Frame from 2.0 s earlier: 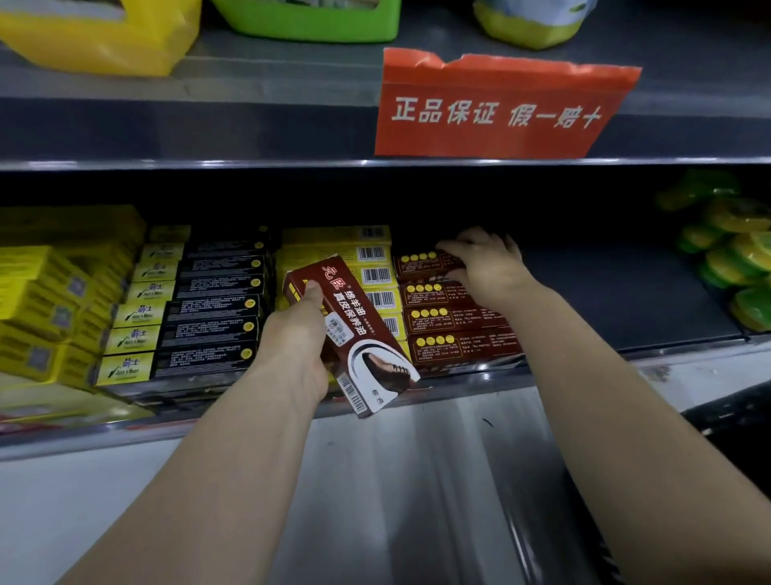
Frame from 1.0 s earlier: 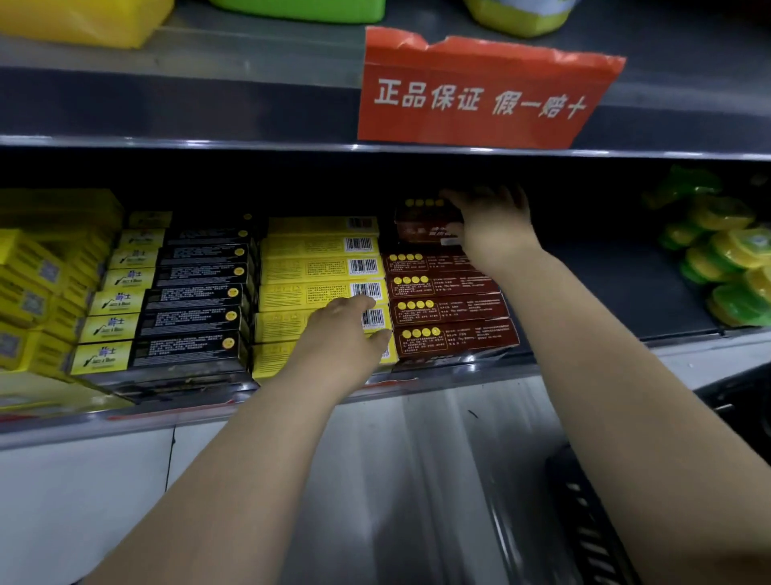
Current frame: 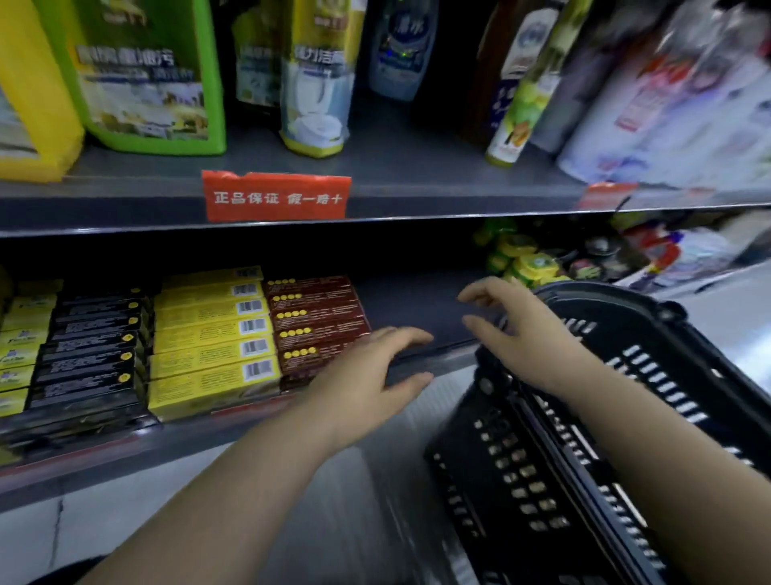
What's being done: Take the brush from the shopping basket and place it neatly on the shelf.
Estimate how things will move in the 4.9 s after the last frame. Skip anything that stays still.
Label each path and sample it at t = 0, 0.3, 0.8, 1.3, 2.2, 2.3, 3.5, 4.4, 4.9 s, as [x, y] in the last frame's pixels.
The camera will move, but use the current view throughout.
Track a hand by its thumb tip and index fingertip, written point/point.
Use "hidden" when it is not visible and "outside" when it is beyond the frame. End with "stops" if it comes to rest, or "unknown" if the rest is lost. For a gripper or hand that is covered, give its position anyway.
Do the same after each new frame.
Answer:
wooden brush with olive bristles: hidden hidden [523, 445] [524, 427] [544, 366] [547, 368] [542, 351] [527, 342] [524, 338]
wooden brush with olive bristles: hidden hidden hidden hidden hidden [449, 515] [580, 386] [549, 365] [548, 358]
flat wooden brush with black bristles: hidden hidden hidden [527, 499] [527, 499] [527, 499] [527, 499] [443, 493] [582, 427]
left hand: [435, 371]/[439, 332] [559, 418]/[565, 387] [565, 463]/[554, 454] [527, 417]/[529, 413] [531, 394]/[528, 391] [537, 388]/[537, 397] [593, 435]/[551, 384] [543, 377]/[531, 369] [551, 401]/[543, 383]
right hand: [462, 322]/[454, 303] [571, 426]/[573, 423] [498, 497]/[519, 472] [512, 440]/[522, 416] [480, 485]/[475, 483] [455, 540]/[457, 526] [581, 407]/[550, 389] [464, 516]/[460, 488] [591, 410]/[555, 412]

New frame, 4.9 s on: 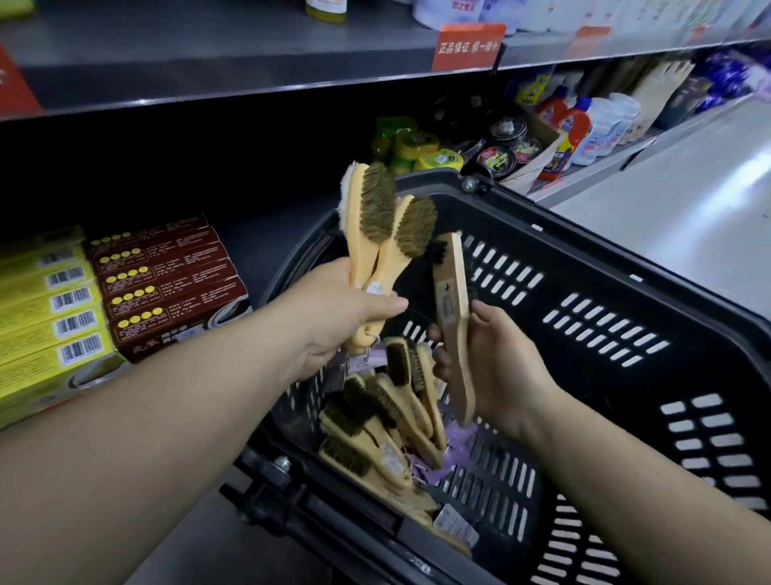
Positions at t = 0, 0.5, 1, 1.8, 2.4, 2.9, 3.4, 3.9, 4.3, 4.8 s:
wooden brush with olive bristles: [365, 235] [374, 237] [377, 236] [384, 233] [349, 170] outside [42, 280] [85, 274] [75, 269] [79, 264]
wooden brush with olive bristles: [398, 253] [409, 253] [420, 250] [423, 252] [407, 158] outside outside [8, 237] outside outside
flat wooden brush with black bristles: [454, 323] [431, 304] [440, 304] [423, 306] [451, 220] [99, 305] [126, 290] [155, 282] [147, 275] [251, 223]
wooden brush with olive bristles: [401, 416] [401, 416] [401, 416] [410, 423] [509, 274] [146, 245] [255, 241] [240, 259] [213, 271] [209, 256]
left hand: [406, 303]/[399, 284] [427, 311]/[416, 278] [421, 296]/[421, 276] [414, 327]/[415, 294] [448, 263]/[438, 222] [127, 328]/[100, 305] [145, 300]/[122, 297] [169, 295]/[148, 285] [166, 286]/[147, 276] [135, 270]/[143, 274]
right hand: [464, 303]/[427, 314] [436, 273]/[384, 267] [463, 263]/[408, 272] [412, 426]/[411, 431] [492, 270]/[459, 278] [190, 286]/[163, 286] [273, 267]/[278, 267] [261, 296]/[261, 287] [188, 229]/[193, 257] [267, 236]/[261, 233]

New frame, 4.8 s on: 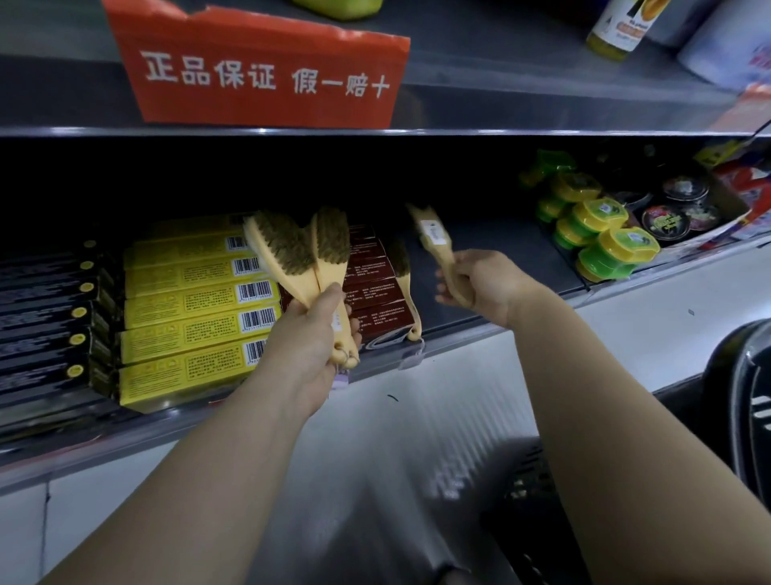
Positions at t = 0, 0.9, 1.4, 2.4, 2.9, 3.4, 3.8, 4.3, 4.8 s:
wooden brush with olive bristles: [293, 268] [315, 281] [321, 274] [365, 289] [376, 272] [469, 272] [464, 274] stops
wooden brush with olive bristles: [331, 268] [352, 281] [364, 270] [441, 271] stops
flat wooden brush with black bristles: [440, 251] [420, 279] stops
left hand: [341, 284]/[344, 289] [371, 309]/[362, 296] [361, 295]/[365, 286] [377, 318]/[385, 304] [379, 303]/[390, 292] [380, 314]/[391, 296] [395, 316]/[412, 301] [620, 391]/[651, 374] outside
right hand: [451, 268]/[438, 260] [432, 307]/[430, 298] [382, 326]/[370, 317] [461, 312]/[452, 307] [395, 303]/[390, 298] [475, 296]/[465, 293] [469, 309]/[465, 290] [656, 307]/[639, 292] [669, 482]/[674, 492]

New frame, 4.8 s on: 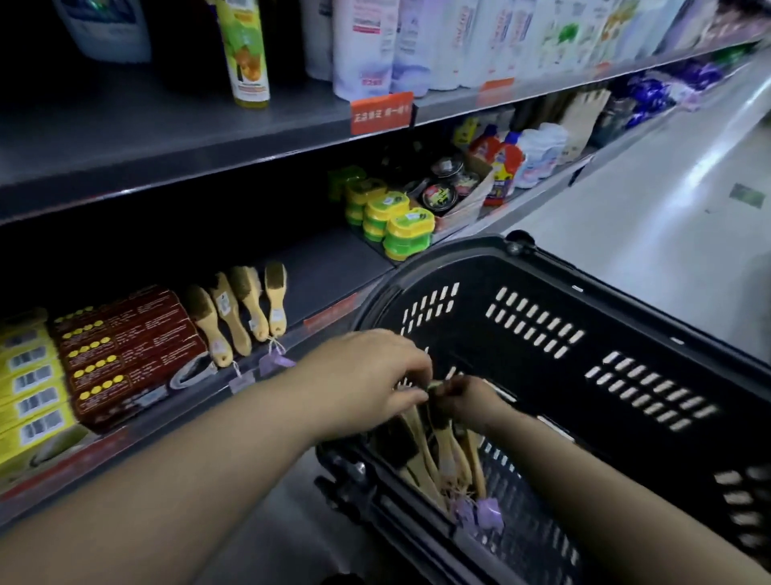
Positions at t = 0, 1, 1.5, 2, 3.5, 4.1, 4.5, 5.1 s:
wooden brush with olive bristles: hidden [451, 348] [441, 331] [448, 338] [459, 322] [459, 327] [465, 323] [314, 256]
wooden brush with olive bristles: hidden [467, 424] [489, 366] [490, 334] [491, 321] [491, 332] [497, 325] [345, 210]
wooden brush with olive bristles: hidden hidden hidden hidden [508, 352] [508, 358] [517, 349] [394, 208]
wooden brush with olive bristles: hidden hidden hidden hidden hidden [418, 467] [467, 451] [426, 252]
left hand: [437, 388]/[438, 377] [441, 388]/[444, 379] [424, 370]/[441, 334] [455, 350]/[456, 338] [470, 356]/[466, 355] [481, 389]/[463, 356] [492, 381]/[470, 353] [390, 282]/[384, 279]
right hand: [436, 395]/[432, 401] [462, 397]/[465, 412] [465, 378]/[463, 369] [465, 324]/[457, 339] [490, 357]/[485, 364] [431, 495]/[430, 484] [466, 499]/[471, 507] [413, 284]/[368, 281]

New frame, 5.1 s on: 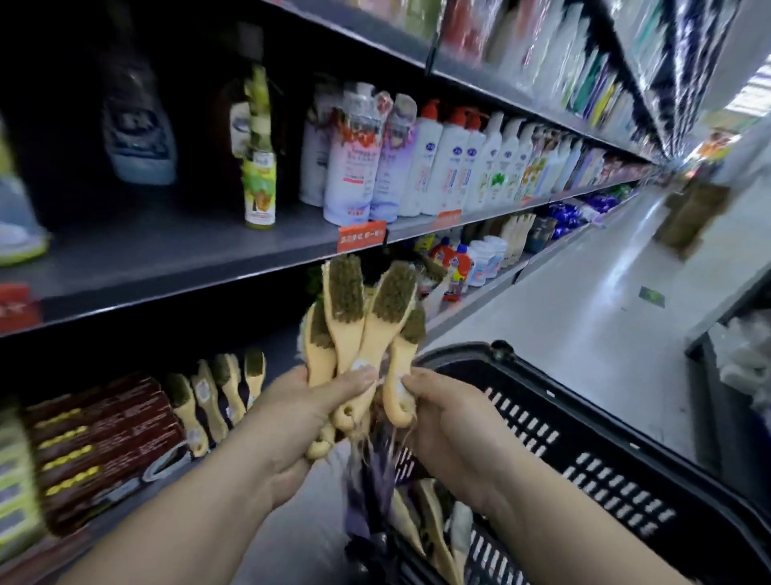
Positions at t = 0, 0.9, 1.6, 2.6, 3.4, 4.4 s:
wooden brush with olive bristles: [319, 359] [80, 442] [131, 433] [121, 431] [100, 434] [156, 425]
wooden brush with olive bristles: [345, 326] [96, 409] [144, 403] [137, 405] [121, 403] [298, 355]
wooden brush with olive bristles: [382, 328] [138, 402] [175, 397] [282, 356] [276, 364] [276, 364]
wooden brush with olive bristles: [404, 359] [265, 368] [260, 371] [231, 377] stops
left hand: [379, 381]/[369, 376] [147, 430]/[132, 433] [180, 428]/[175, 422] [159, 438]/[159, 428] [133, 428]/[136, 422] [170, 439]/[176, 426]
right hand: [393, 381]/[359, 379] [261, 388]/[255, 391] [274, 386]/[282, 384] [292, 371]/[292, 383] [147, 461]/[130, 440] [315, 374]/[321, 371]

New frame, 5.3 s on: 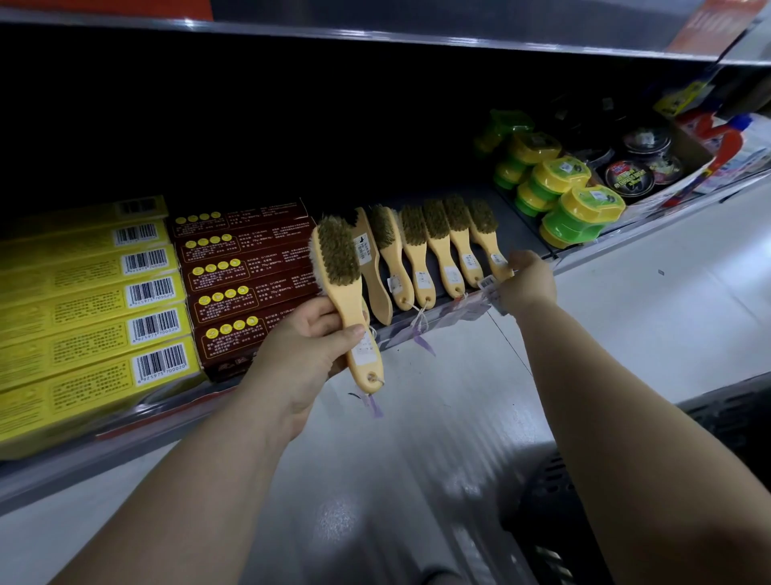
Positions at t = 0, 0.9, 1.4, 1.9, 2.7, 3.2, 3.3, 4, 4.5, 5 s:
wooden brush with olive bristles: [345, 293] [362, 252] [511, 230] [504, 236] [498, 229] stops
wooden brush with olive bristles: hidden hidden hidden hidden hidden hidden hidden [635, 498] outside outside
left hand: [361, 330]/[366, 299] [365, 307]/[367, 277] [362, 323]/[371, 295] [364, 326]/[377, 302] [369, 331]/[388, 308] [650, 363]/[694, 330] outside outside outside/[767, 501] outside
right hand: [510, 286]/[514, 254] [392, 306]/[373, 297] [527, 250]/[531, 249] [504, 267]/[518, 266] [509, 287]/[494, 269] [638, 265]/[622, 262] outside [637, 532]/[632, 523] [768, 519]/[720, 475] [610, 555]/[598, 558]

